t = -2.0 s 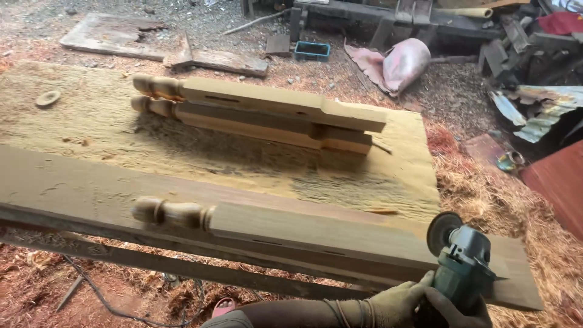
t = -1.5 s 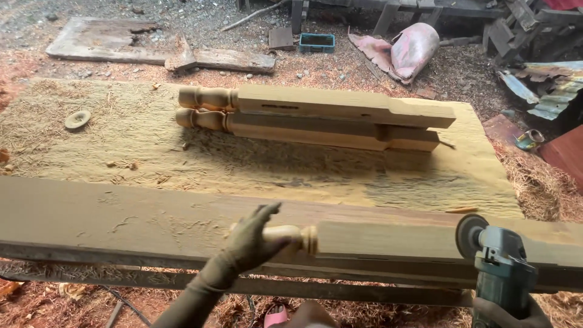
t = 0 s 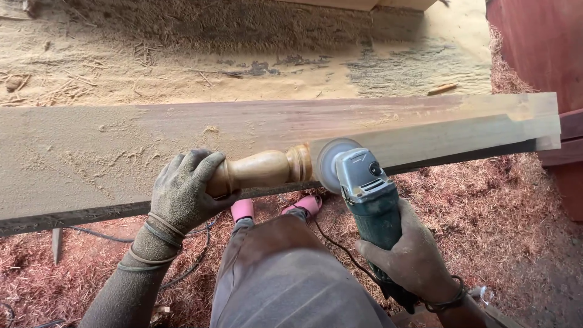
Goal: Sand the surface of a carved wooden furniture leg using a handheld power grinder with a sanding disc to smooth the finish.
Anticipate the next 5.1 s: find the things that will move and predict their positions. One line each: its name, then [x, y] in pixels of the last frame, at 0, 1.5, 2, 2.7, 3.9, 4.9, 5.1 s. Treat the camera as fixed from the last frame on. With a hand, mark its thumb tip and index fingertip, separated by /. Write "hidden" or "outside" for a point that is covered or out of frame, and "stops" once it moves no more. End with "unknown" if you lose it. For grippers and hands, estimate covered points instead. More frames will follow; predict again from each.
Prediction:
teal angle grinder with sanding disc: [372, 211] [383, 211] [367, 212] [397, 211] [471, 197] [422, 181] [384, 183]
carved wooden furniture leg: [373, 149] [370, 148] [371, 147] [374, 149] [391, 153] [386, 151] [381, 150]
right hand: [356, 242]/[378, 206] [363, 240]/[382, 206] [351, 243]/[370, 202] [380, 239]/[395, 202] [455, 216]/[462, 197] [405, 208]/[417, 182] [367, 212]/[382, 172]

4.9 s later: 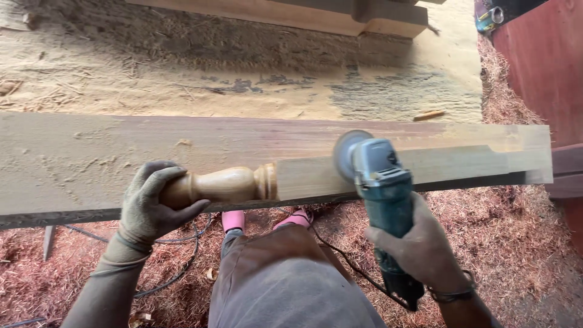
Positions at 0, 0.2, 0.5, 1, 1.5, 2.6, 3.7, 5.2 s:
teal angle grinder with sanding disc: [386, 205] [344, 205] [334, 209] [352, 214] [348, 216] [378, 214] [468, 208] [342, 211]
carved wooden furniture leg: [351, 173] [345, 171] [339, 174] [340, 174] [340, 176] [349, 175] [361, 173] [361, 172]
left hand: [205, 201]/[183, 170] [204, 199]/[178, 171] [205, 200]/[179, 172] [205, 202]/[179, 172] [205, 202]/[179, 173] [205, 198]/[181, 172] [204, 189]/[175, 174] [204, 194]/[177, 171]
right hand: [366, 231]/[383, 205] [325, 233]/[346, 194] [317, 237]/[335, 197] [331, 238]/[352, 207] [327, 241]/[349, 210] [357, 233]/[376, 209] [450, 219]/[461, 204] [324, 241]/[347, 199]

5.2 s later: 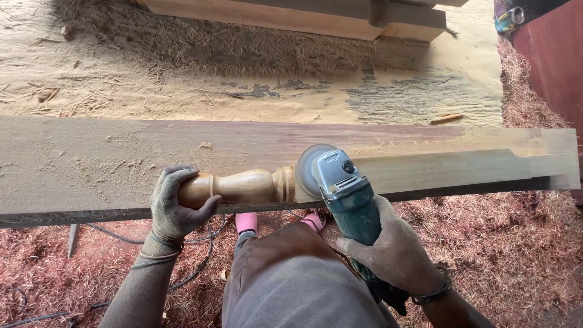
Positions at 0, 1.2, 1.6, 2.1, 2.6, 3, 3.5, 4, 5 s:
teal angle grinder with sanding disc: [353, 214] [351, 213] [376, 213] [418, 214] [465, 211] [496, 211] [447, 209] [362, 212] [438, 207]
right hand: [335, 243]/[358, 203] [333, 241]/[357, 200] [356, 237]/[375, 200] [398, 234]/[411, 208] [447, 229]/[453, 207] [479, 222]/[484, 209] [427, 225]/[443, 206] [342, 241]/[364, 196] [420, 225]/[431, 206]

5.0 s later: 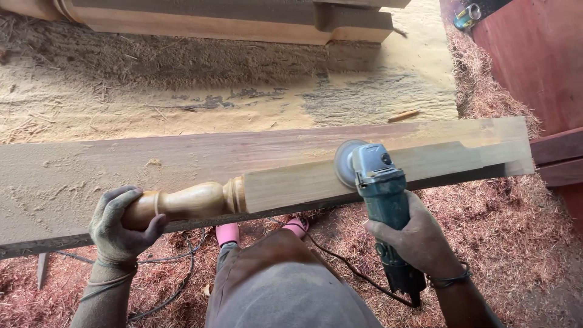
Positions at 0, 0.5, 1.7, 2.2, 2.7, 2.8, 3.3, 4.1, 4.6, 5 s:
teal angle grinder with sanding disc: [385, 206] [435, 200] [324, 233] [303, 238] [310, 236] [300, 238] [314, 236] [368, 229] [413, 223] [437, 225]
carved wooden furniture leg: [326, 180] [326, 180] [330, 181] [328, 182] [329, 181] [330, 180] [333, 182] stops
right hand: [368, 225]/[380, 204] [419, 213]/[427, 198] [304, 264]/[325, 217] [283, 269]/[305, 223] [289, 266]/[314, 220] [279, 269]/[302, 221] [293, 265]/[318, 218] [350, 251]/[371, 214] [393, 237]/[406, 219] [415, 233]/[430, 224]

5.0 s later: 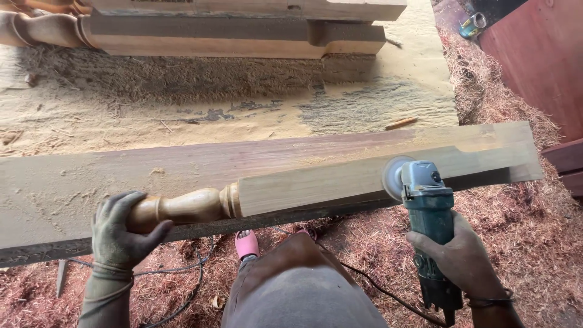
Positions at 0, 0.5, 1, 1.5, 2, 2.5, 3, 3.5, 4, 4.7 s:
teal angle grinder with sanding disc: [430, 225] [322, 223] [287, 230] [293, 232] [284, 233] [310, 223] [362, 216] [417, 216] [457, 212] [337, 212]
carved wooden furniture leg: [331, 183] [321, 181] [313, 183] [313, 182] [314, 181] [318, 181] [327, 180] stops
left hand: [170, 222]/[143, 194] [234, 214]/[211, 180] [228, 211]/[210, 186] [231, 216]/[210, 187] [230, 215]/[211, 187] [233, 216]/[212, 185] [235, 216]/[215, 183] [230, 217]/[211, 183] [228, 215]/[209, 183] [235, 214]/[214, 183]
right hand: [408, 233]/[425, 224] [301, 250]/[326, 208] [266, 260]/[293, 216] [269, 261]/[294, 221] [264, 263]/[290, 218] [288, 249]/[313, 211] [345, 236]/[357, 213] [398, 229]/[409, 211] [438, 217]/[449, 210] [322, 240]/[341, 197]

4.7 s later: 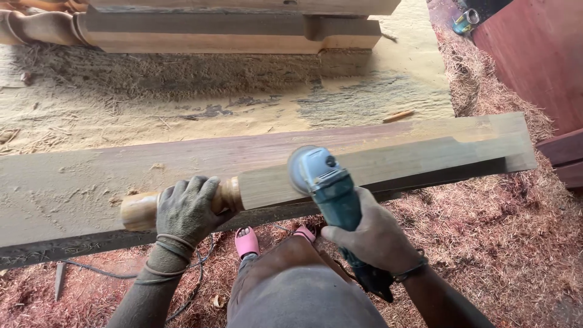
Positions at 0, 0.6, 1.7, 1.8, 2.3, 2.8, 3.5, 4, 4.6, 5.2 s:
teal angle grinder with sanding disc: [339, 207] [352, 207] [442, 213] [425, 216] [325, 231] [312, 235] [334, 234] [299, 228] [374, 218] [473, 207]
left hand: [238, 211]/[215, 181] [234, 215]/[212, 182] [231, 213]/[212, 182] [232, 213]/[212, 181] [239, 211]/[215, 179] [236, 212]/[215, 180] [236, 214]/[216, 182] [235, 211]/[217, 179] [240, 215]/[215, 181] [224, 219]/[203, 183]
right hand: [326, 235]/[343, 193] [334, 229]/[356, 194] [424, 223]/[435, 213] [407, 229]/[420, 218] [308, 258]/[325, 217] [290, 265]/[311, 225] [314, 261]/[337, 224] [281, 259]/[306, 212] [355, 242]/[373, 211] [459, 221]/[466, 208]

